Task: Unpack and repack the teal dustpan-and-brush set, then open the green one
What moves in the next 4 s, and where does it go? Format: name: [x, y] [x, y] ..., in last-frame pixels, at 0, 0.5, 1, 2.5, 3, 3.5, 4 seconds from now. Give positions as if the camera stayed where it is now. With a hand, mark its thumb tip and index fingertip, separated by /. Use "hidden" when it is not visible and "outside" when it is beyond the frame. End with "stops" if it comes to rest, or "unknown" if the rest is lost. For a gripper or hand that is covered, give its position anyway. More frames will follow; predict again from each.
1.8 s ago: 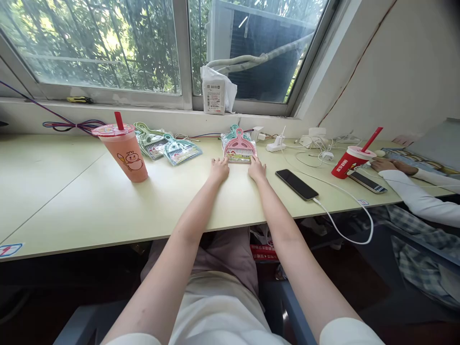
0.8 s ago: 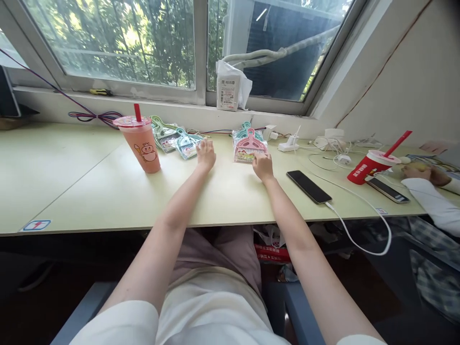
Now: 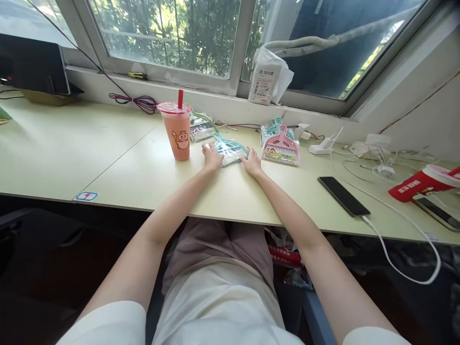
teal dustpan: [229, 149] [228, 140] [229, 132] [250, 162] [275, 137] [276, 135] [235, 142]
teal hand brush: [229, 149] [229, 141] [230, 133] [252, 161] [277, 138] [277, 136] [237, 145]
colorful paper label card: [232, 156] [235, 150] [237, 144] [269, 156] [289, 143] [289, 143] [253, 159]
clear plastic bag: [229, 150] [231, 142] [233, 133] [247, 167] [241, 151] [213, 129] [215, 139]
left hand: [221, 155]/[214, 145] [224, 149]/[225, 144] [228, 149]/[228, 137] [237, 153]/[233, 154] [224, 149]/[223, 153] [218, 132]/[226, 143] [223, 134]/[224, 137]
right hand: [240, 157]/[245, 148] [242, 158]/[240, 151] [245, 153]/[239, 148] [264, 154]/[268, 149] [289, 143]/[288, 137] [287, 139]/[287, 137] [253, 155]/[249, 155]

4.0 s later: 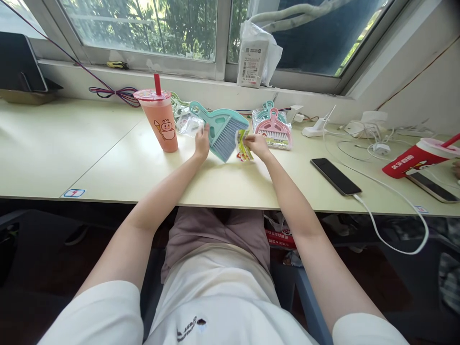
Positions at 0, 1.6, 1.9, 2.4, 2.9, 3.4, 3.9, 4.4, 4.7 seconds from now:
teal dustpan: [224, 129] [218, 143] [217, 153] [218, 154] [219, 144] [243, 164] [237, 162] [237, 158] [232, 124]
teal hand brush: [226, 132] hidden [259, 166] [258, 165] [245, 147] [243, 162] [237, 160] [237, 157] [232, 125]
colorful paper label card: [243, 146] [239, 162] hidden hidden hidden hidden hidden hidden hidden
left hand: [210, 121]/[212, 125] [204, 128]/[207, 129] [207, 138]/[210, 140] [209, 141]/[209, 142] [209, 131]/[210, 131] [238, 155]/[236, 142] [238, 142]/[236, 147] [235, 151]/[234, 151] [223, 127]/[222, 124]

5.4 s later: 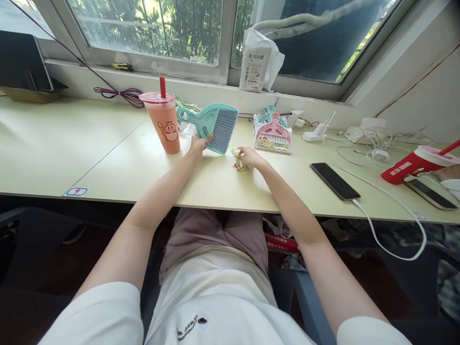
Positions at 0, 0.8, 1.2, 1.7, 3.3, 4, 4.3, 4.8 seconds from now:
teal dustpan: [213, 126] [213, 127] [207, 129] [206, 131] [232, 135] stops
teal hand brush: [216, 127] [216, 127] [210, 130] [208, 131] [234, 135] stops
colorful paper label card: [239, 160] [242, 164] [238, 164] [243, 163] [244, 142] [240, 141] [240, 140] [243, 137]
left hand: [215, 134]/[207, 127] [214, 135]/[207, 127] [213, 135]/[202, 130] [211, 137]/[201, 132] [236, 148]/[228, 130] [229, 146]/[222, 127] [231, 148]/[227, 130] [229, 141]/[221, 127]
right hand: [236, 160]/[235, 150] [239, 168]/[237, 154] [232, 167]/[233, 151] [241, 169]/[238, 155] [240, 136]/[245, 143] [237, 133]/[239, 139] [238, 140]/[240, 139] [242, 140]/[244, 138]

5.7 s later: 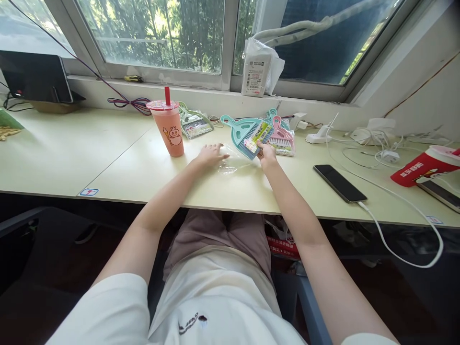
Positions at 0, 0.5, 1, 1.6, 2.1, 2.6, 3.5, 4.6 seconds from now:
teal dustpan: [249, 135] [251, 146] [251, 149] [256, 140] [243, 137] [238, 133] [249, 124] [242, 128]
teal hand brush: [249, 135] [251, 145] [251, 148] [256, 139] [244, 136] [238, 130] [249, 125] [243, 129]
colorful paper label card: [258, 137] [260, 142] [261, 143] [264, 137] [252, 137] [245, 134] [259, 131] [251, 137]
clear plastic bag: [231, 161] [215, 152] [208, 147] [210, 138] [221, 120] [220, 116] [245, 119] [242, 122]
left hand: [226, 158]/[226, 152] [226, 155]/[230, 153] [225, 154]/[223, 155] [215, 147]/[221, 145] [219, 141]/[227, 133] [227, 143]/[236, 136] [234, 133]/[242, 136] [242, 145]/[233, 138]
right hand: [255, 142]/[258, 138] [261, 147]/[263, 143] [260, 149]/[263, 146] [262, 139]/[266, 138] [248, 138]/[251, 137] [243, 135]/[245, 135] [254, 134]/[254, 131] [249, 139]/[250, 136]

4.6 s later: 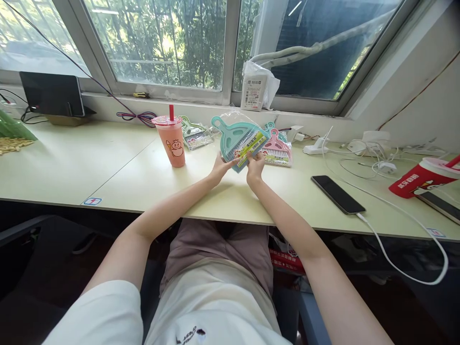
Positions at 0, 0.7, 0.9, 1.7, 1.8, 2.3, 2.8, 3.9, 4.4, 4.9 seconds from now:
teal dustpan: [241, 141] [245, 148] [247, 150] [237, 139] [236, 140] [243, 142] [238, 145] [248, 140] [239, 142] [239, 142]
teal hand brush: [241, 142] [245, 148] [247, 150] [238, 140] [237, 140] [244, 142] [238, 145] [248, 140] [239, 142] [240, 142]
colorful paper label card: [249, 149] [249, 158] [251, 160] [245, 147] [244, 148] [251, 145] [244, 149] [255, 145] [246, 147] [245, 149]
clear plastic bag: [240, 135] [244, 142] [246, 144] [237, 135] [236, 137] [241, 142] [235, 144] [248, 140] [239, 142] [239, 142]
left hand: [241, 157]/[232, 149] [242, 167]/[234, 155] [242, 167]/[236, 156] [236, 159]/[228, 149] [236, 157]/[228, 148] [246, 160]/[246, 162] [234, 157]/[212, 143] [242, 156]/[247, 163] [239, 160]/[243, 156] [236, 157]/[236, 155]
right hand: [248, 151]/[248, 148] [261, 147]/[263, 148] [261, 147]/[265, 149] [249, 145]/[258, 139] [245, 146]/[256, 138] [250, 151]/[263, 140] [242, 153]/[254, 143] [252, 151]/[265, 144] [245, 152]/[251, 142] [244, 153]/[249, 145]

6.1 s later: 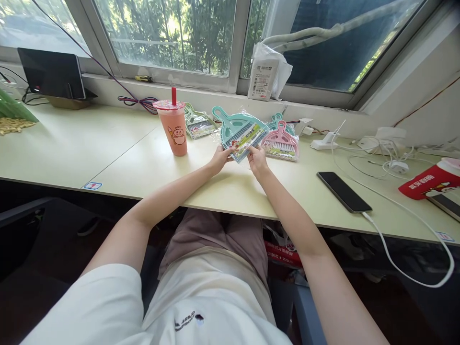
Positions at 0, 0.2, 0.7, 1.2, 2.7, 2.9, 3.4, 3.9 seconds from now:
teal dustpan: [241, 133] [241, 134] [240, 134] [233, 139] [245, 130] [237, 132] [240, 133] [235, 130]
teal hand brush: [241, 133] [241, 134] [240, 134] [234, 138] [245, 130] [237, 132] [240, 133] [234, 131]
colorful paper label card: [246, 140] [246, 141] [244, 141] [237, 145] [243, 140] [238, 141] [239, 144] [233, 141]
clear plastic bag: [241, 134] [241, 135] [240, 135] [233, 140] [245, 132] [237, 133] [240, 134] [234, 132]
left hand: [238, 148]/[235, 143] [237, 148]/[235, 143] [235, 148]/[234, 144] [223, 145]/[226, 140] [237, 144]/[225, 125] [226, 138]/[224, 135] [226, 140]/[224, 137] [231, 143]/[221, 135]
right hand: [244, 145]/[248, 140] [244, 145]/[248, 141] [245, 145]/[249, 142] [259, 141]/[259, 138] [257, 141]/[258, 138] [251, 142]/[252, 138] [241, 143]/[256, 134] [242, 141]/[252, 132]

